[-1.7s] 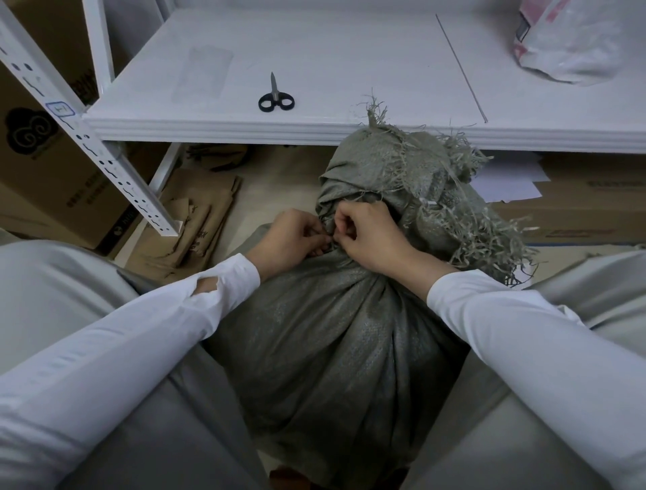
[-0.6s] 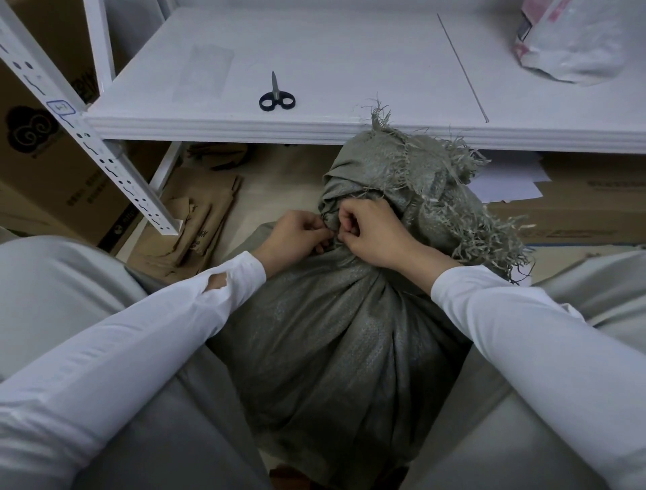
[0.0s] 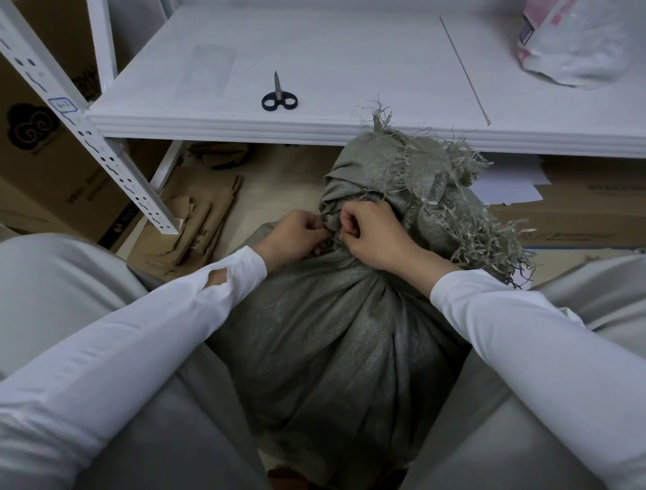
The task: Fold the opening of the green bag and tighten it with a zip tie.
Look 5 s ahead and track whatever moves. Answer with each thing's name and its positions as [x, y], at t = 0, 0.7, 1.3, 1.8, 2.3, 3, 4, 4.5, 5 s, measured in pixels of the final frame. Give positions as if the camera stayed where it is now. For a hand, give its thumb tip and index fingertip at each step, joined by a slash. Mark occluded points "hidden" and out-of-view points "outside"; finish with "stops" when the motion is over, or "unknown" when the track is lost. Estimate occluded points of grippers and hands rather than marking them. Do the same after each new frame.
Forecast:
right hand: [346, 232]/[350, 233] [342, 235]/[358, 225] [340, 235]/[359, 225] [342, 232]/[361, 219] [342, 235]/[360, 219] [342, 232]/[361, 218] [335, 235]/[347, 229] stops

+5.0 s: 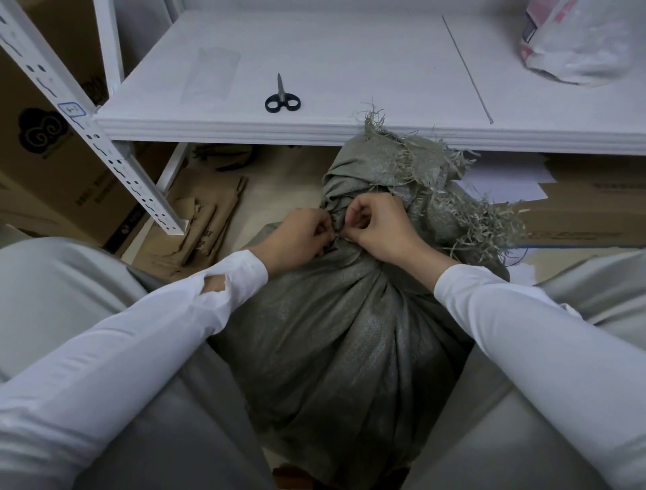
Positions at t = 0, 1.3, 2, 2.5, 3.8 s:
right hand: [345, 232]/[349, 226] [337, 233]/[331, 227] [336, 233]/[338, 228] [339, 234]/[344, 230] [344, 233]/[344, 231]

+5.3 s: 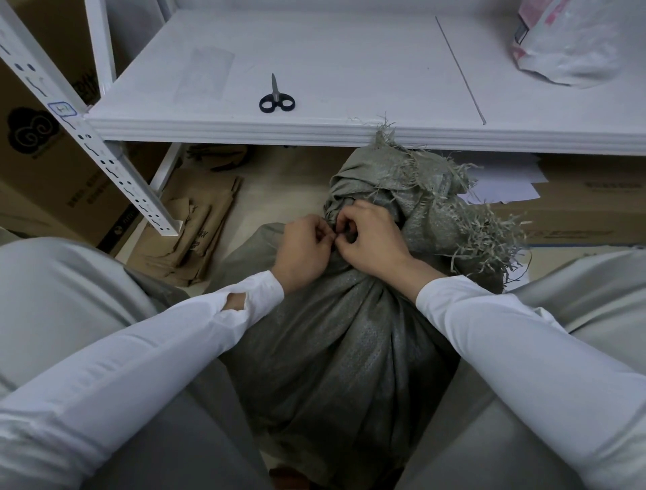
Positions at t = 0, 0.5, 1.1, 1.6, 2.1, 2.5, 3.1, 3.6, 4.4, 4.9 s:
left hand: [326, 235]/[331, 237] [327, 237]/[330, 241] [324, 233]/[330, 235] [332, 236]/[330, 237] [329, 229]/[331, 231] [337, 232]/[337, 234] [339, 236]/[330, 249] [342, 237]/[330, 248] [340, 237]/[338, 230] [345, 228]/[338, 225]
right hand: [339, 235]/[338, 232] [335, 237]/[333, 232] [344, 232]/[341, 232] [340, 237]/[338, 238] [347, 232]/[345, 231] [349, 235]/[347, 234] [349, 237]/[346, 236] [353, 238]/[352, 234] [352, 227]/[347, 235] [354, 226]/[346, 231]

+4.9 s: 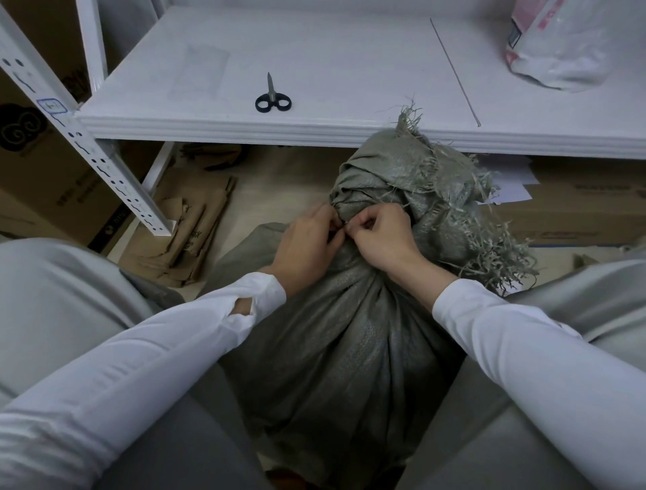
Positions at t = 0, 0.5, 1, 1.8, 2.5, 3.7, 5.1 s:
left hand: [342, 229]/[335, 226] [342, 224]/[346, 223] [345, 219]/[345, 218] [349, 227]/[349, 224] [348, 233]/[352, 234] [336, 227]/[338, 232] [335, 221]/[336, 225]
right hand: [351, 226]/[343, 231] [353, 217]/[345, 221] [355, 214]/[345, 217] [357, 220]/[346, 225] [359, 230]/[347, 232] [349, 226]/[347, 227] [351, 223]/[345, 221]

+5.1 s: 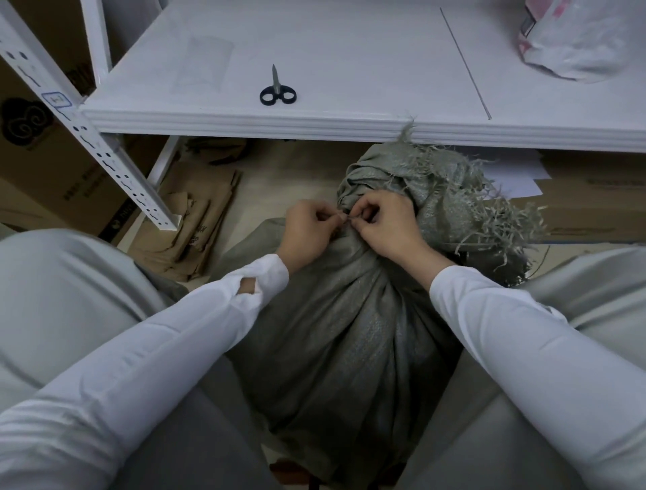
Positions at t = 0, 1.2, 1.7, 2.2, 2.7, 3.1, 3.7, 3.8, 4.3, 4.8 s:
black-handled scissors: [277, 89] [275, 82] [290, 91] [357, 148] [390, 200] [409, 186] [400, 208] [402, 217] [402, 243] [405, 241]
left hand: [340, 216]/[341, 220] [280, 121]/[280, 103] [270, 149]/[284, 141] [336, 178]/[346, 179] [377, 229]/[388, 224] [351, 207]/[349, 198] [343, 211]/[336, 216] [341, 211]/[338, 218] [338, 213]/[338, 216] [338, 215]/[358, 212]
right hand: [356, 219]/[350, 216] [333, 137]/[318, 122] [329, 143]/[314, 128] [357, 151]/[359, 159] [378, 210]/[396, 203] [379, 210]/[412, 195] [371, 229]/[416, 221] [376, 239]/[426, 225] [387, 267]/[430, 244] [443, 247]/[446, 246]

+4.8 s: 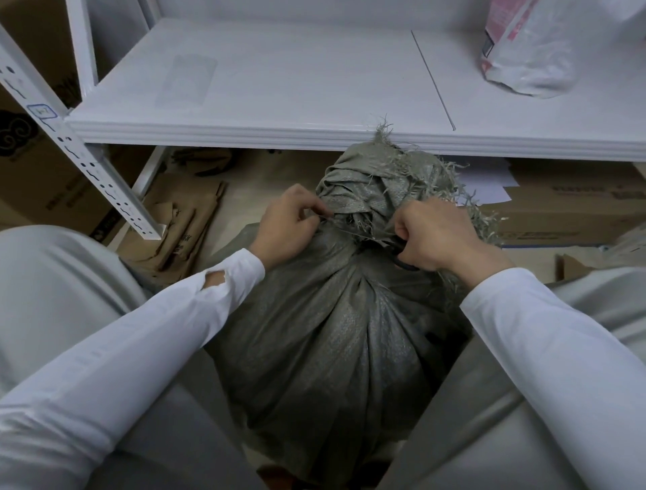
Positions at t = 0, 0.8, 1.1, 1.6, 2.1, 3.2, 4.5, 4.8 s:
black-handled scissors: [371, 238] [367, 227] [363, 225] [365, 225] [362, 221] [340, 221] [339, 224] [341, 227]
left hand: [314, 217]/[332, 215] [319, 217]/[316, 218] [316, 213]/[317, 216] [316, 215]/[315, 217] [317, 215]/[316, 217] [321, 216]/[314, 217] [318, 217]/[312, 218] [317, 206]/[311, 211]
right hand: [411, 246]/[412, 244] [402, 234]/[398, 230] [397, 227]/[392, 222] [405, 221]/[399, 220] [397, 218]/[389, 215] [359, 207]/[350, 207] [357, 209]/[351, 210] [359, 218]/[352, 211]

